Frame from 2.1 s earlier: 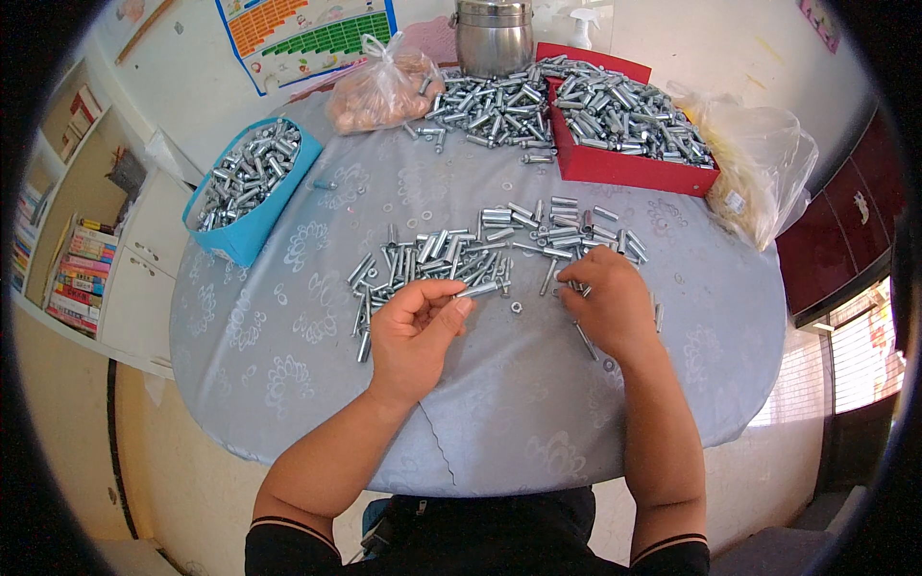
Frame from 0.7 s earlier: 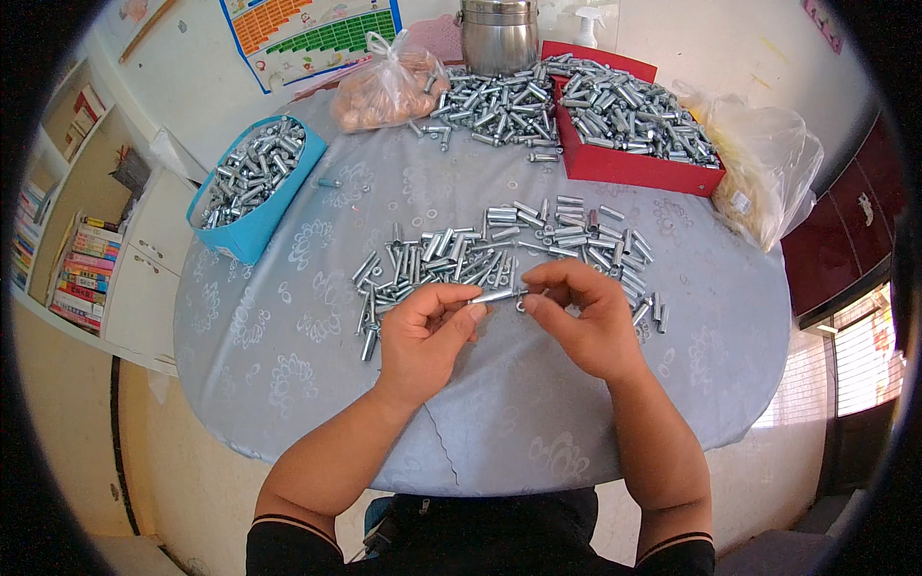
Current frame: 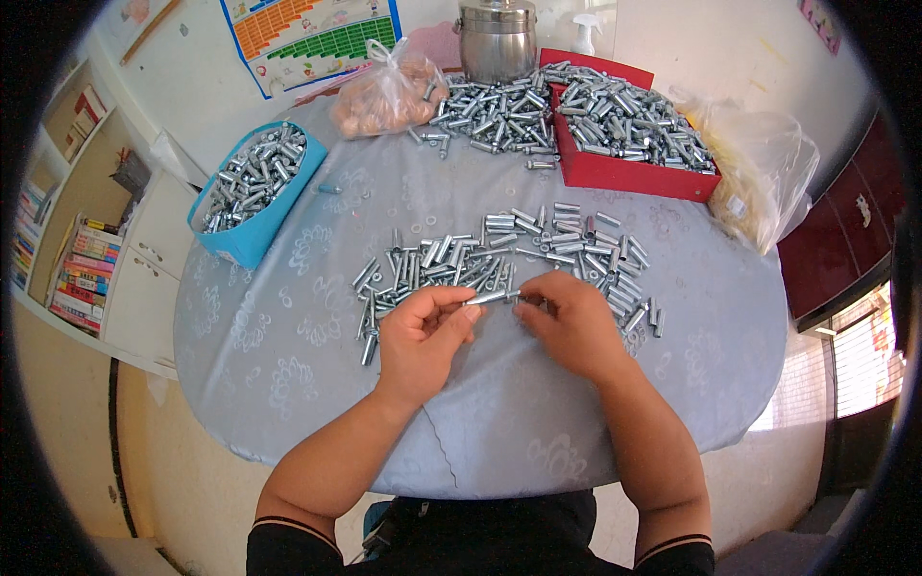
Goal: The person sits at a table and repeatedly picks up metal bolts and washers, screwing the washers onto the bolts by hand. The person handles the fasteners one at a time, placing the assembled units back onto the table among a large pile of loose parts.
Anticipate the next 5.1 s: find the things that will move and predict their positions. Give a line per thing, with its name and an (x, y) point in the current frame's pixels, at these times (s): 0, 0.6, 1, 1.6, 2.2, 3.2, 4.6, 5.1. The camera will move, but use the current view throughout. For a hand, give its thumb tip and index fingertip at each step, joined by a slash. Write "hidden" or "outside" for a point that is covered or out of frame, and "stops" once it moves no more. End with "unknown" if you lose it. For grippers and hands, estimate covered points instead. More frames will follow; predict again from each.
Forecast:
silver sleeved anchor bolt: (490, 298) (495, 300) (497, 304) (499, 306) (500, 305) (501, 307) (514, 372) hidden
left hand: (472, 311)/(473, 294) (473, 315)/(476, 298) (476, 319)/(479, 301) (478, 319)/(479, 302) (479, 321)/(480, 304) (480, 322)/(481, 304) (457, 304)/(462, 291) (425, 289)/(430, 278)
right hand: (526, 312)/(527, 297) (527, 305)/(521, 288) (533, 286)/(530, 300) (526, 306)/(526, 302) (533, 292)/(532, 303) (526, 306)/(525, 305) (523, 352)/(527, 352) (598, 240)/(574, 228)

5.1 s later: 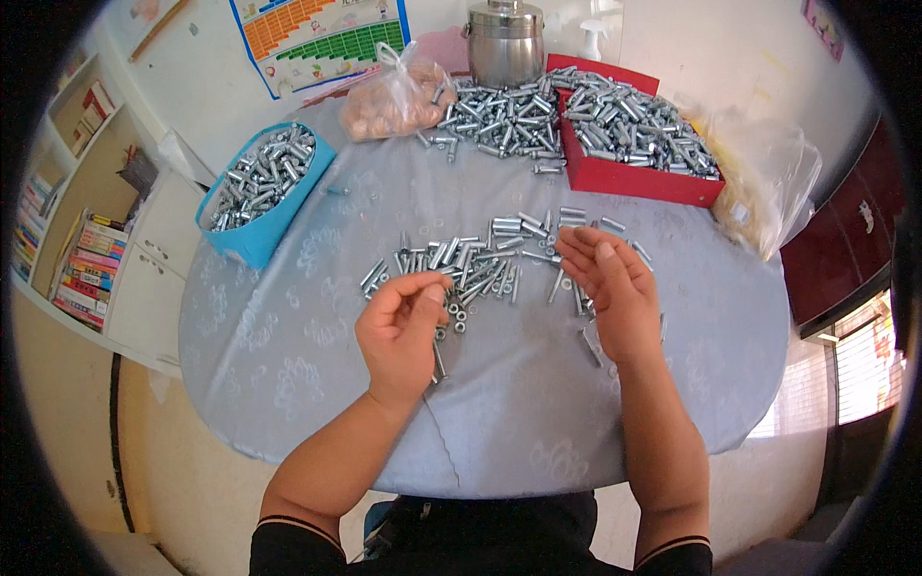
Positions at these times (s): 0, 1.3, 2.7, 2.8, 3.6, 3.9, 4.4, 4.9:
left hand: (434, 288)/(438, 277) (462, 296)/(451, 258) (428, 342)/(444, 330) (425, 342)/(442, 330) (461, 356)/(466, 343) (469, 342)/(473, 329) (436, 301)/(442, 276) (416, 282)/(421, 266)
right hand: (604, 242)/(581, 230) (597, 249)/(582, 257) (582, 254)/(573, 263) (582, 254)/(572, 263) (580, 255)/(571, 263) (572, 264)/(567, 272) (504, 349)/(506, 339) (477, 375)/(480, 354)

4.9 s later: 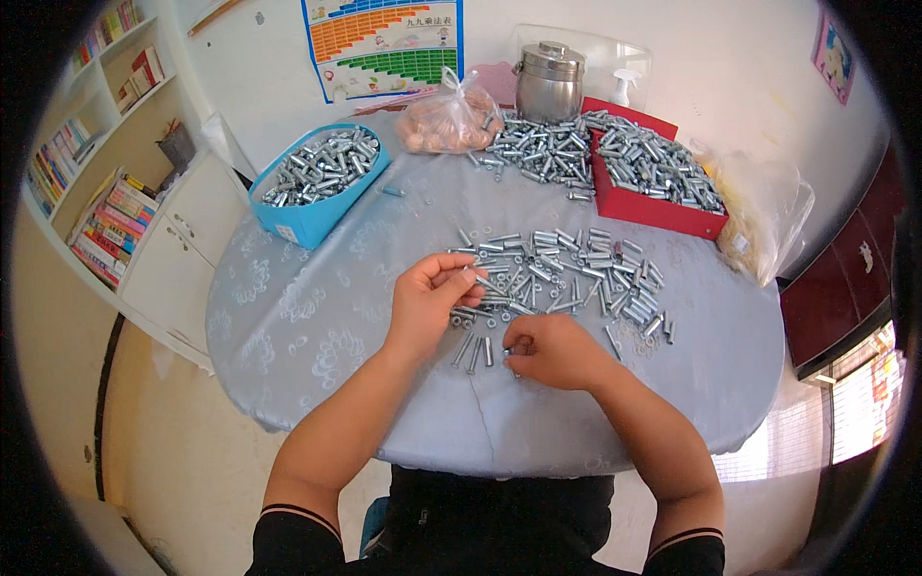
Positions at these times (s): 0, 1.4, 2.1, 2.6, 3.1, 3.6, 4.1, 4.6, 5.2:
silver sleeved anchor bolt: (477, 269) (474, 280) (482, 290) (482, 287) (491, 301) (531, 318) (535, 322) (533, 325) (485, 258)
left hand: (469, 272)/(473, 260) (461, 288)/(468, 276) (467, 293)/(473, 280) (464, 290)/(472, 278) (478, 305)/(487, 289) (513, 321)/(523, 307) (518, 330)/(528, 313) (519, 332)/(527, 315) (465, 266)/(473, 251)
right hand: (511, 362)/(514, 345) (561, 280)/(561, 279) (584, 272)/(587, 267) (621, 259)/(620, 254) (633, 348)/(630, 338) (624, 348)/(621, 342) (569, 334)/(572, 328) (558, 334)/(561, 327) (573, 283)/(572, 278)

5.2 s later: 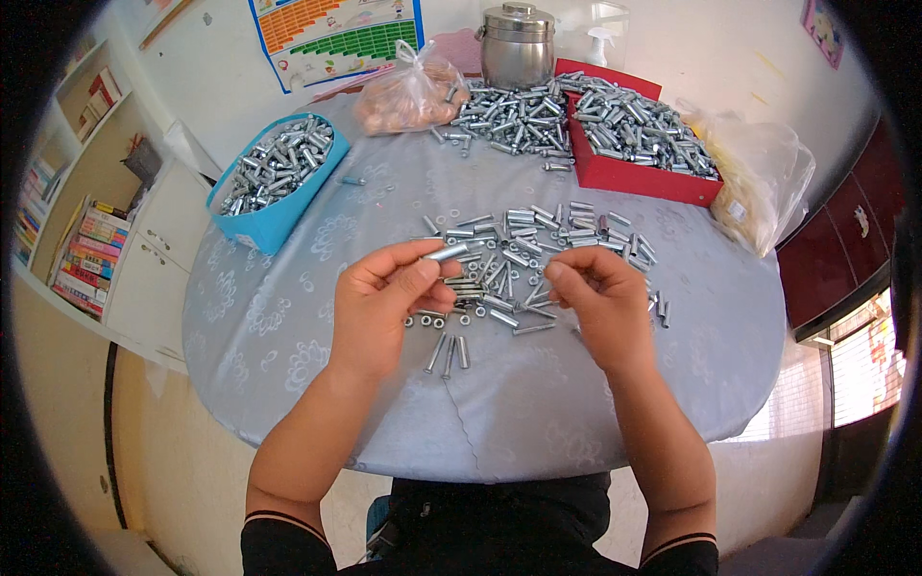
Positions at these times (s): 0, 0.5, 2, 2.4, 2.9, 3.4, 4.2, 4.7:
silver sleeved anchor bolt: (449, 252) (428, 257) (461, 282) (465, 287) (443, 269) (453, 277) (464, 286) (464, 286)
small metal washer: hidden hidden (501, 273) (487, 285) (460, 266) (472, 273) (481, 282) (481, 283)
small hex nut: hidden hidden (480, 312) (480, 312) (479, 310) (487, 292) (489, 280) (488, 281)
left hand: (427, 265)/(436, 245) (412, 268)/(419, 251) (445, 291)/(452, 273) (449, 296)/(457, 278) (428, 278)/(436, 263) (437, 286)/(446, 268) (446, 292)/(455, 276) (446, 294)/(455, 278)
right hand: (553, 272)/(553, 266) (474, 306)/(468, 284) (505, 280)/(511, 275) (493, 290)/(497, 281) (490, 309)/(491, 295) (492, 300)/(493, 285) (494, 292)/(490, 276) (495, 277)/(493, 282)

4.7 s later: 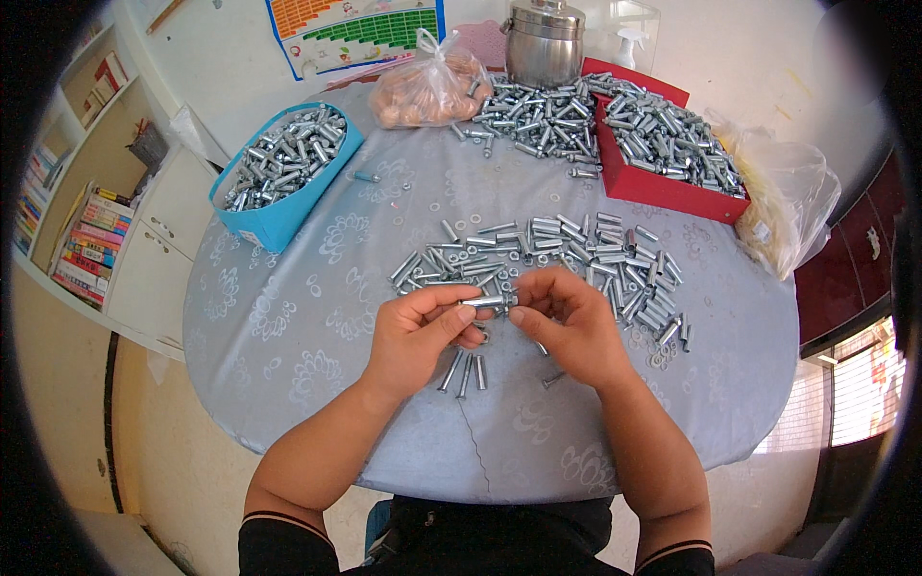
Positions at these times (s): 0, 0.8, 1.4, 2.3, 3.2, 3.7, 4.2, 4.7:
silver sleeved anchor bolt: (486, 301) (489, 305) (489, 304) (492, 309) (499, 384) hidden hidden hidden
left hand: (466, 310)/(477, 291) (469, 312)/(482, 293) (469, 312)/(480, 294) (476, 318)/(484, 296) (450, 300)/(458, 285) (442, 293)/(451, 282) (443, 329)/(454, 315) (444, 325)/(450, 316)
right hand: (520, 295)/(518, 299) (519, 302)/(518, 305) (514, 308)/(514, 303) (513, 314)/(513, 303) (513, 358)/(514, 354) (604, 242)/(584, 228) (592, 252)/(579, 257) (543, 347)/(552, 331)

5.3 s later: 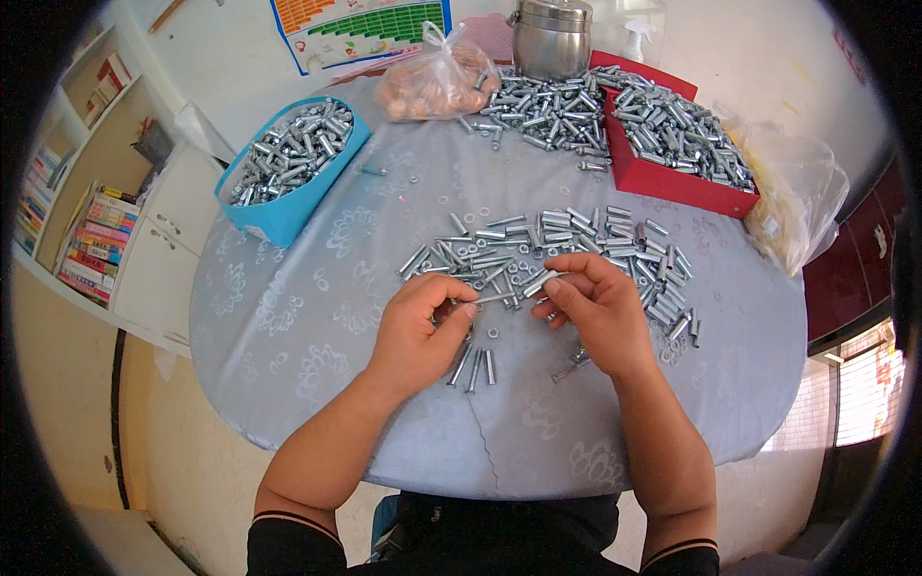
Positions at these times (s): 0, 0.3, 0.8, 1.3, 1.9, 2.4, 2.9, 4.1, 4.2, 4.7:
thin threaded bolt: (494, 298) (494, 300) (491, 296) (492, 296) (459, 274) (459, 280) (521, 330) (553, 343) stops
silver metal sleeve: (540, 284) (530, 290) (503, 298) (492, 296) (458, 274) (458, 280) (523, 332) (557, 346) stops
left hand: (468, 311)/(469, 300) (470, 312)/(472, 302) (481, 315)/(488, 289) (471, 305)/(479, 285) (441, 282)/(450, 264) (439, 284)/(449, 269) (495, 334)/(506, 315) (527, 345)/(538, 325) stops
right hand: (551, 285)/(547, 266) (540, 293)/(540, 279) (525, 309)/(519, 296) (536, 289)/(532, 285) (573, 267)/(573, 261) (569, 272)/(569, 266) (661, 328)/(660, 323) (666, 360)/(669, 349) (666, 360)/(670, 350) (670, 355)/(676, 351)

